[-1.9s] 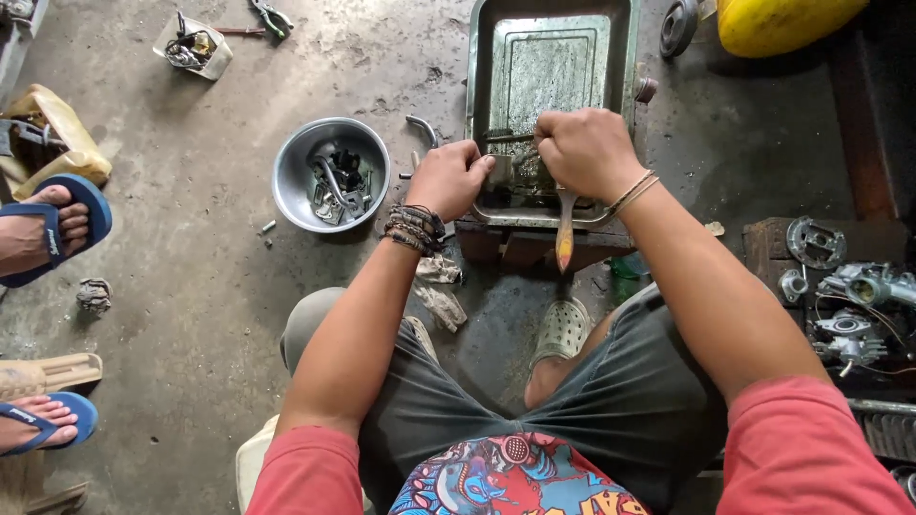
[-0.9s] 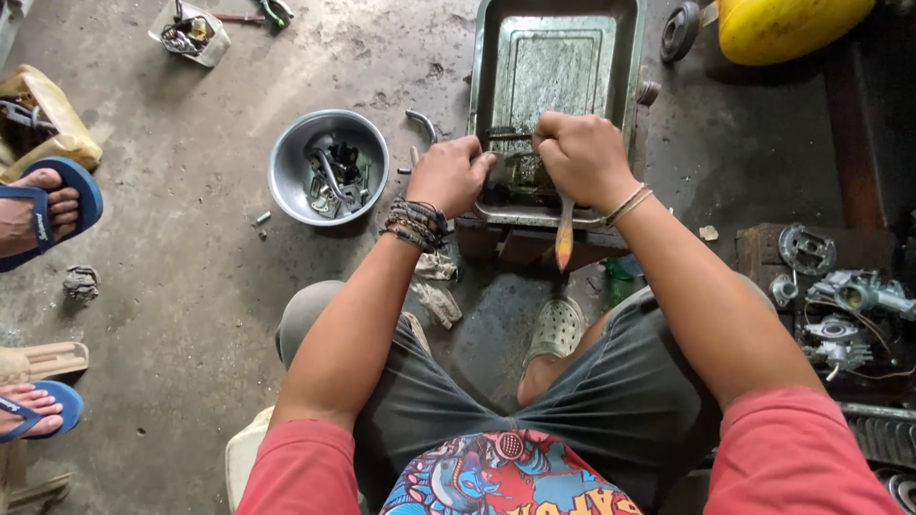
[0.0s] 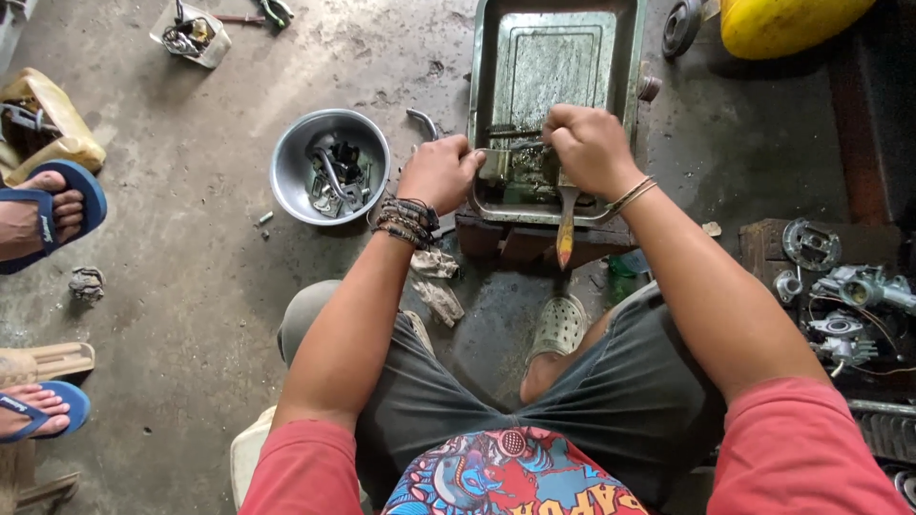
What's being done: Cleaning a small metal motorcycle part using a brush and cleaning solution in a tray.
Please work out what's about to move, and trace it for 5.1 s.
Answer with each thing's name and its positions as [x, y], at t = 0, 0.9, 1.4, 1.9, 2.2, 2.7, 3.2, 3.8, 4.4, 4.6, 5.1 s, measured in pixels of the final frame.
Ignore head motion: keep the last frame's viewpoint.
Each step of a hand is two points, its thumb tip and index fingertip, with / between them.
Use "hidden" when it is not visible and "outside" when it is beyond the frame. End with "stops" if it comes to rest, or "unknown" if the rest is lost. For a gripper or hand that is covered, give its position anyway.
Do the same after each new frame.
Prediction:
forked metal bracket: [501, 164] [501, 165] [504, 163] [504, 165] [492, 163] [488, 165] [490, 163] [514, 153] [496, 125] [490, 120] [489, 148]
small dark scrubbing brush: [532, 146] [536, 156] [523, 159] [532, 158] [520, 163] [526, 155] [544, 137] [588, 124] [569, 144] [564, 150] [550, 165]
left hand: [483, 157]/[474, 169] [481, 155]/[469, 170] [486, 148]/[477, 166] [488, 151]/[479, 167] [474, 150]/[464, 166] [468, 153]/[456, 169] [467, 150]/[455, 167] [485, 156]/[488, 160] [464, 133]/[473, 130] [460, 131]/[466, 128] [462, 156]/[460, 164]
right hand: [561, 140]/[546, 145] [559, 149]/[552, 155] [539, 160]/[542, 162] [545, 160]/[549, 168] [539, 151]/[532, 159] [544, 148]/[539, 154] [560, 135]/[557, 137] [620, 121]/[606, 133] [571, 155]/[565, 174] [528, 188]/[546, 199] [570, 157]/[564, 165]

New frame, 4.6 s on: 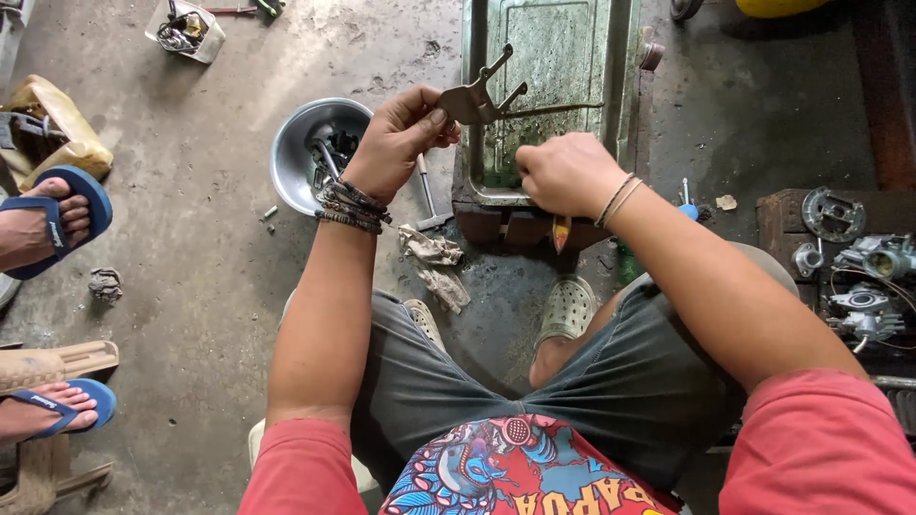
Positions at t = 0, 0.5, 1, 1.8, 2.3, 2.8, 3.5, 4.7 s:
forked metal bracket: [477, 100] [481, 130] [486, 151] stops
small dark scrubbing brush: [560, 128] [546, 144] [547, 133] [543, 136] [516, 152] [512, 153] [515, 145] [516, 134]
left hand: [446, 114]/[453, 111] [454, 140]/[452, 148] [462, 155]/[459, 165] [462, 146]/[451, 168] stops
right hand: [524, 170]/[543, 180] [567, 135]/[561, 143] [573, 137]/[557, 127] [564, 133]/[552, 127] [523, 147]/[520, 148] [518, 145]/[514, 152] [530, 148]/[534, 146] [525, 122]/[524, 124]

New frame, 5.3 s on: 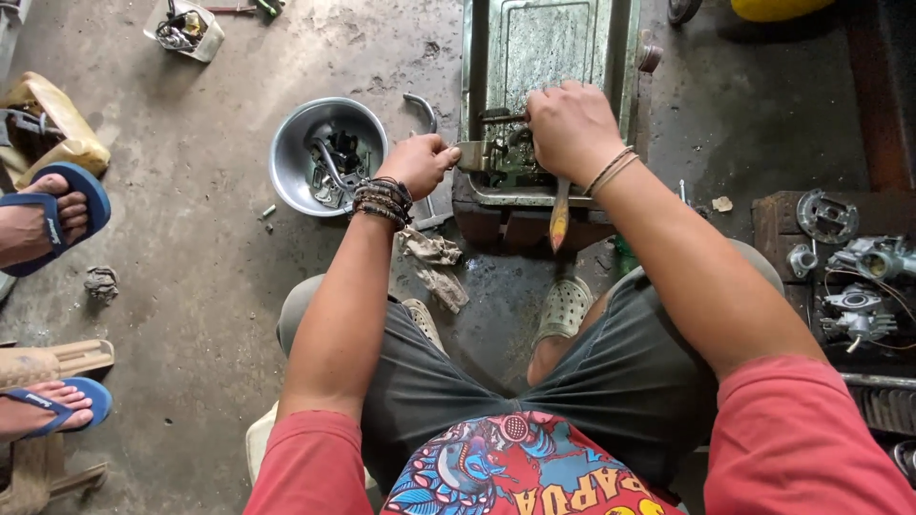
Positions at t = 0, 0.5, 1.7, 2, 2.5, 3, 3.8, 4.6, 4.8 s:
forked metal bracket: [481, 156] [482, 154] [482, 155] [482, 156] [483, 155] [483, 157] [483, 153] [498, 152] [502, 156]
small dark scrubbing brush: [522, 134] [521, 160] [507, 152] [503, 156] [523, 138] [511, 145] [511, 119] [529, 136] [522, 150]
left hand: [459, 147]/[448, 168] [456, 149]/[451, 164] [458, 150]/[452, 165] [458, 151]/[454, 165] [456, 150]/[451, 166] [458, 153]/[453, 167] [461, 146]/[449, 167] [481, 143]/[461, 167] [482, 150]/[469, 170]
right hand: [552, 119]/[546, 135] [532, 154]/[541, 152] [516, 161]/[530, 160] [513, 162]/[528, 159] [531, 140]/[548, 140] [517, 141]/[525, 139] [515, 106]/[528, 125] [538, 124]/[552, 134] [531, 144]/[533, 149]

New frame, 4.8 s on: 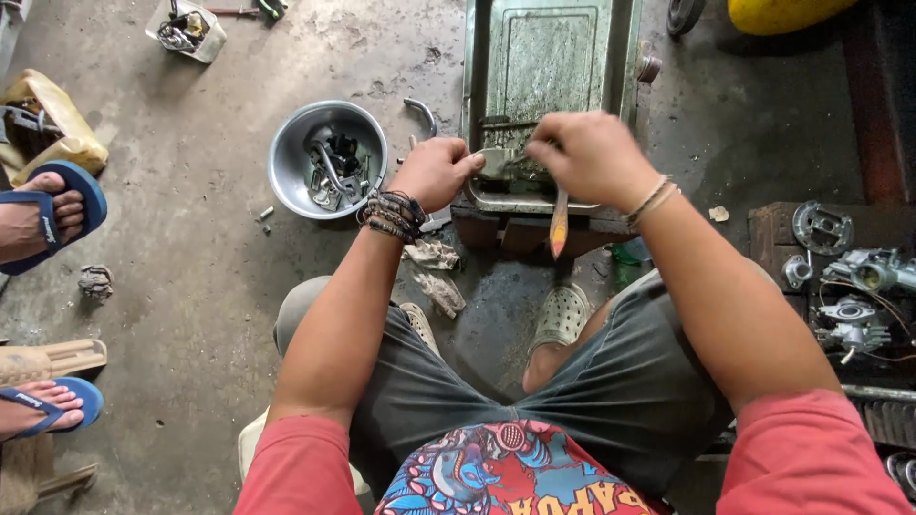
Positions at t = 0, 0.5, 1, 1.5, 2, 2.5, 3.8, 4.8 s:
small dark scrubbing brush: [521, 157] [533, 156] [522, 164] [537, 130] [530, 131] [517, 153] [509, 156] [517, 153]
right hand: [530, 152]/[532, 157] [539, 136]/[552, 150] [525, 153]/[537, 156] [546, 126]/[556, 123] [539, 129]/[548, 132] [528, 149]/[535, 152] [519, 156]/[523, 161] [532, 153]/[546, 154]

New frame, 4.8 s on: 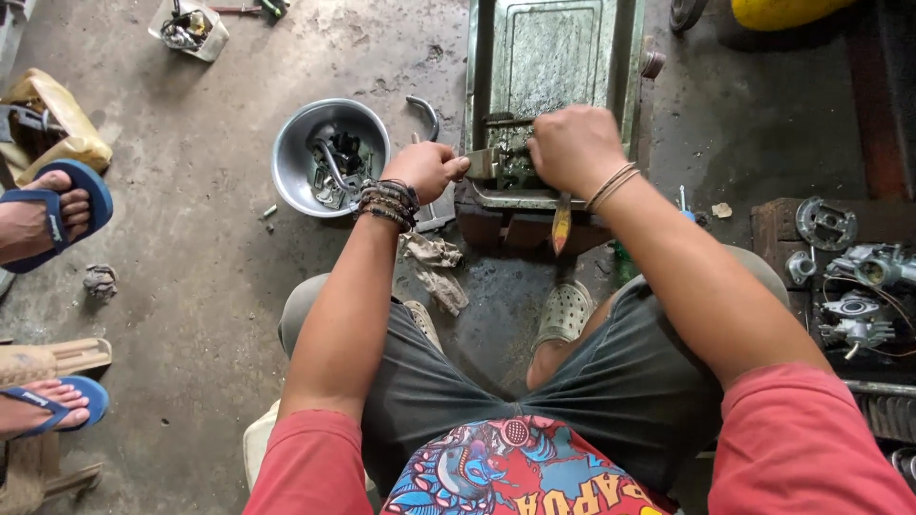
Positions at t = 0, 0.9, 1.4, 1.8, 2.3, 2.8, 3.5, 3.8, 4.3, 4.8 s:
forked metal bracket: [488, 163] [488, 163] [489, 162] [489, 163] [489, 164] [490, 163] [489, 164] [490, 164] [502, 163] [507, 165]
small dark scrubbing brush: [520, 150] [521, 176] [517, 167] [511, 154] [522, 148] [513, 167] [523, 149] [526, 142] [560, 120] [538, 143]
left hand: [468, 159]/[461, 178] [469, 160]/[460, 178] [468, 159]/[460, 177] [470, 157]/[461, 178] [466, 159]/[459, 178] [467, 160]/[460, 178] [467, 161]/[460, 178] [468, 160]/[461, 178] [483, 151]/[460, 175] [490, 149]/[471, 175]
right hand: [535, 150]/[549, 151] [530, 178]/[546, 179] [528, 172]/[545, 174] [517, 165]/[536, 165] [531, 149]/[548, 153] [520, 171]/[536, 170] [532, 146]/[549, 149] [535, 140]/[551, 141] [559, 108]/[576, 122] [549, 129]/[554, 145]

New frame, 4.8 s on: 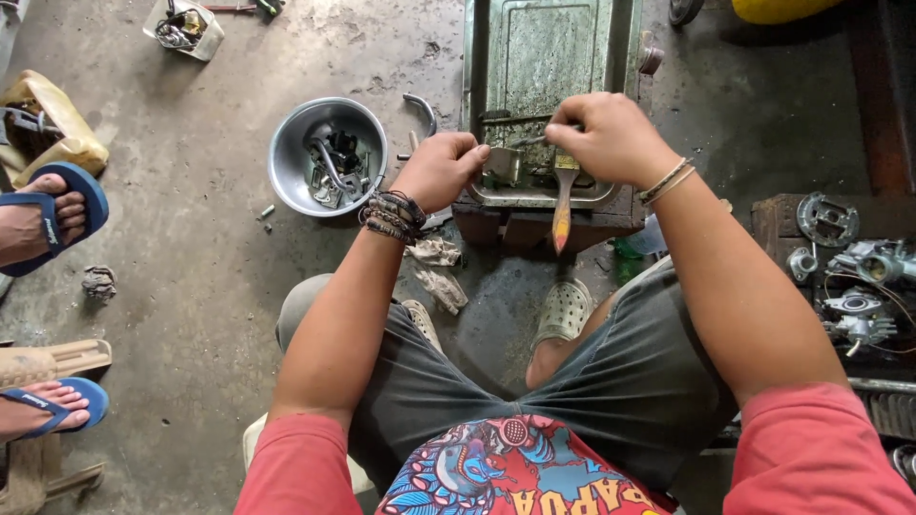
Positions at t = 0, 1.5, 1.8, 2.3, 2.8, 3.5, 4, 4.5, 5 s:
small dark scrubbing brush: [537, 140] [520, 152] [523, 150] [565, 114] [579, 97] [570, 113] [536, 149] [527, 155] [517, 153]
left hand: [488, 148]/[469, 173] [471, 146]/[459, 157] [467, 145]/[454, 157] [495, 137]/[474, 144] [487, 149]/[484, 145] [496, 175]/[497, 170] [505, 162]/[498, 165] [501, 171]/[497, 167] [485, 159]/[483, 156]
right hand: [548, 127]/[553, 143] [523, 156]/[524, 151] [525, 153]/[527, 145] [567, 107]/[572, 111] [590, 87]/[590, 94] [579, 104]/[581, 109] [534, 145]/[544, 147] [535, 145]/[546, 153] [521, 153]/[535, 160]

